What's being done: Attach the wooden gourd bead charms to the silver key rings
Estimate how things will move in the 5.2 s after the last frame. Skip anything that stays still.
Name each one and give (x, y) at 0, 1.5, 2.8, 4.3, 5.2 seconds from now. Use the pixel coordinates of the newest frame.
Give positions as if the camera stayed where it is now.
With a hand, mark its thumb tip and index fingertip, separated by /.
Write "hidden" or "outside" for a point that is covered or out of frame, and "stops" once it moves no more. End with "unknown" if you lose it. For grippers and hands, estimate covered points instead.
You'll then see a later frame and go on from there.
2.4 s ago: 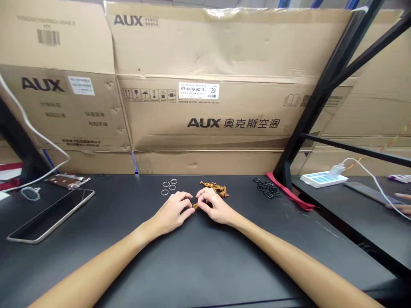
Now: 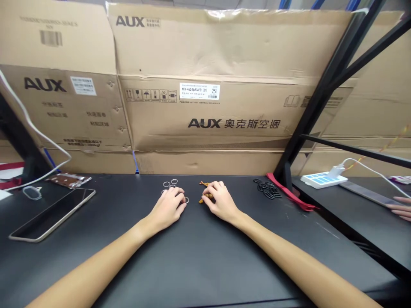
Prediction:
silver key ring: (186, 199) (173, 188) (173, 188) (181, 194) (188, 200)
wooden gourd bead charm: (205, 198) (211, 189) (210, 188) (210, 188) (199, 200)
left hand: (186, 203)/(185, 205) (193, 214)/(193, 201) (187, 223)/(191, 201) (186, 209)/(185, 201) (185, 211)/(192, 204)
right hand: (204, 196)/(204, 197) (206, 194)/(207, 182) (194, 220)/(192, 196) (196, 216)/(194, 200) (205, 203)/(194, 197)

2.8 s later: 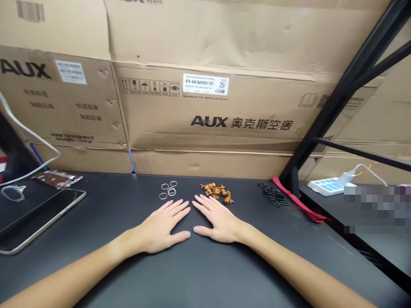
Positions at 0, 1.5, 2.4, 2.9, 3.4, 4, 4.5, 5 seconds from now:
silver key ring: (171, 192) (181, 200) (189, 209) (189, 216) (189, 214) (192, 215) stops
wooden gourd bead charm: (213, 194) (213, 194) (201, 209) (202, 217) stops
left hand: (187, 236)/(192, 208) (186, 218)/(185, 208) (185, 221)/(193, 213) (188, 217)/(189, 223) (188, 214)/(186, 223) (189, 214)/(190, 220) stops
right hand: (195, 232)/(193, 202) (198, 227)/(195, 207) (208, 212)/(196, 204) (199, 217)/(196, 217) (197, 221)/(197, 221) (200, 227)/(199, 228) (197, 218)/(198, 221) (195, 220)/(198, 223)

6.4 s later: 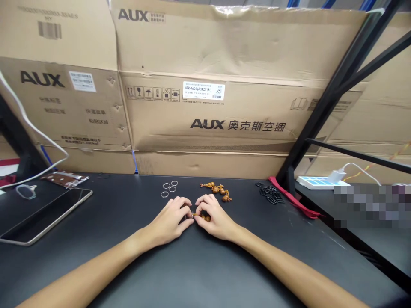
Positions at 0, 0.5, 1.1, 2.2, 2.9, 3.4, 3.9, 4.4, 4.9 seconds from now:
silver key ring: (165, 194) (165, 194) (165, 194) (165, 194) (165, 194) (165, 194) (165, 194) (174, 197) (184, 200)
wooden gourd bead charm: (204, 217) (202, 218) (204, 215) (199, 211) (196, 179) stops
left hand: (192, 219)/(190, 221) (191, 216)/(190, 220) (192, 219)/(191, 221) (193, 225)/(189, 226) (190, 220)/(190, 204) (190, 219)/(191, 204) (189, 215)/(182, 199) (189, 216)/(188, 202) (189, 215)/(189, 205)
right hand: (197, 217)/(199, 219) (198, 218)/(199, 221) (200, 214)/(201, 216) (201, 217)/(208, 227) unknown

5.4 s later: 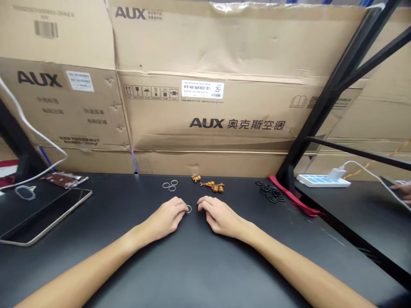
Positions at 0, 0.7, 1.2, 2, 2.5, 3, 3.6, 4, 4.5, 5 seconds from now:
wooden gourd bead charm: hidden (204, 209) (205, 210) (205, 212) (203, 212) (204, 214) (202, 220) stops
left hand: (185, 211)/(191, 213) (185, 211)/(189, 212) (185, 210)/(187, 211) (187, 213)/(187, 218) (187, 209)/(188, 215) (191, 211)/(191, 216) (193, 210)/(193, 220) (192, 209)/(193, 219) (193, 215)/(191, 221) (193, 216)/(192, 220)
right hand: (211, 214)/(199, 213) (202, 208)/(200, 209) (201, 210)/(202, 212) (200, 212)/(201, 214) stops

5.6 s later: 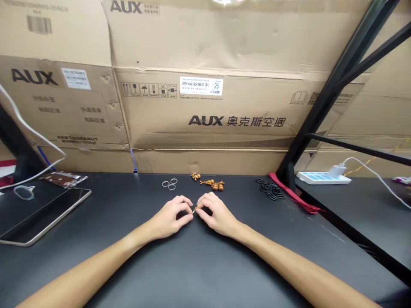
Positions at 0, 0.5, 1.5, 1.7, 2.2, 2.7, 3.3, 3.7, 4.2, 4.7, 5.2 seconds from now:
silver key ring: (193, 210) (192, 211) (192, 211) (192, 211) (190, 213) (191, 181) stops
silver key ring: (171, 187) (171, 187) (171, 187) (171, 187) (171, 187) (171, 187) (171, 187) (171, 187) (171, 187) (171, 187) (185, 200)
wooden gourd bead charm: (198, 210) (198, 212) (196, 212) (196, 214) (195, 214) (198, 180) stops
wooden gourd bead charm: (209, 182) (209, 182) (209, 182) (209, 182) (209, 182) (209, 182) (209, 182) (209, 182) (209, 182) (208, 183) (197, 204)
left hand: (192, 216)/(192, 219) (193, 215)/(193, 218) (190, 209)/(189, 216) (190, 210)/(189, 217) (190, 217)/(186, 221) (186, 211)/(186, 199) (186, 211)/(187, 198) (186, 211)/(187, 199) (186, 211)/(187, 199) (186, 210)/(186, 199) (185, 209)/(189, 204)
right hand: (197, 210)/(198, 214) (196, 213)/(196, 216) (196, 212)/(198, 215) (198, 211)/(200, 216) (199, 214)/(208, 221) (197, 212)/(198, 196) (197, 213)/(198, 196) (197, 213)/(198, 196) (199, 205)/(200, 192) (204, 195)/(206, 188) (200, 209)/(201, 211)

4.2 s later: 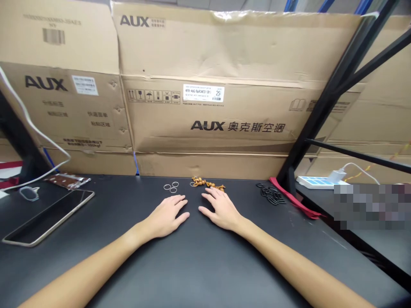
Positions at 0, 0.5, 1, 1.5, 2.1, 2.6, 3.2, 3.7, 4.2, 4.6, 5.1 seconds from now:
silver key ring: (173, 191) (173, 191) (187, 203) (189, 212) (189, 213) (189, 215) (189, 218) (187, 214) (188, 212) (187, 211) (189, 209)
wooden gourd bead charm: (210, 185) (209, 187) (199, 207) (201, 208) (202, 207) (202, 208) (202, 207) (201, 209) (202, 213) (204, 214) (201, 212)
left hand: (188, 214)/(189, 202) (188, 213)/(187, 202) (187, 212)/(191, 207) (186, 213)/(189, 216) (191, 218)/(185, 217) (188, 209)/(188, 212) (187, 219)/(189, 219) (186, 213)/(185, 220) (184, 212)/(184, 219) (185, 209)/(183, 216) (188, 207)/(187, 214)
right hand: (201, 208)/(201, 195) (205, 199)/(207, 192) (202, 212)/(203, 214) (206, 211)/(204, 210) (205, 211)/(201, 208) (205, 211)/(201, 208) (205, 211)/(201, 209) (203, 212)/(199, 207) (206, 217)/(199, 213) (201, 216)/(201, 216) (199, 208)/(200, 211)

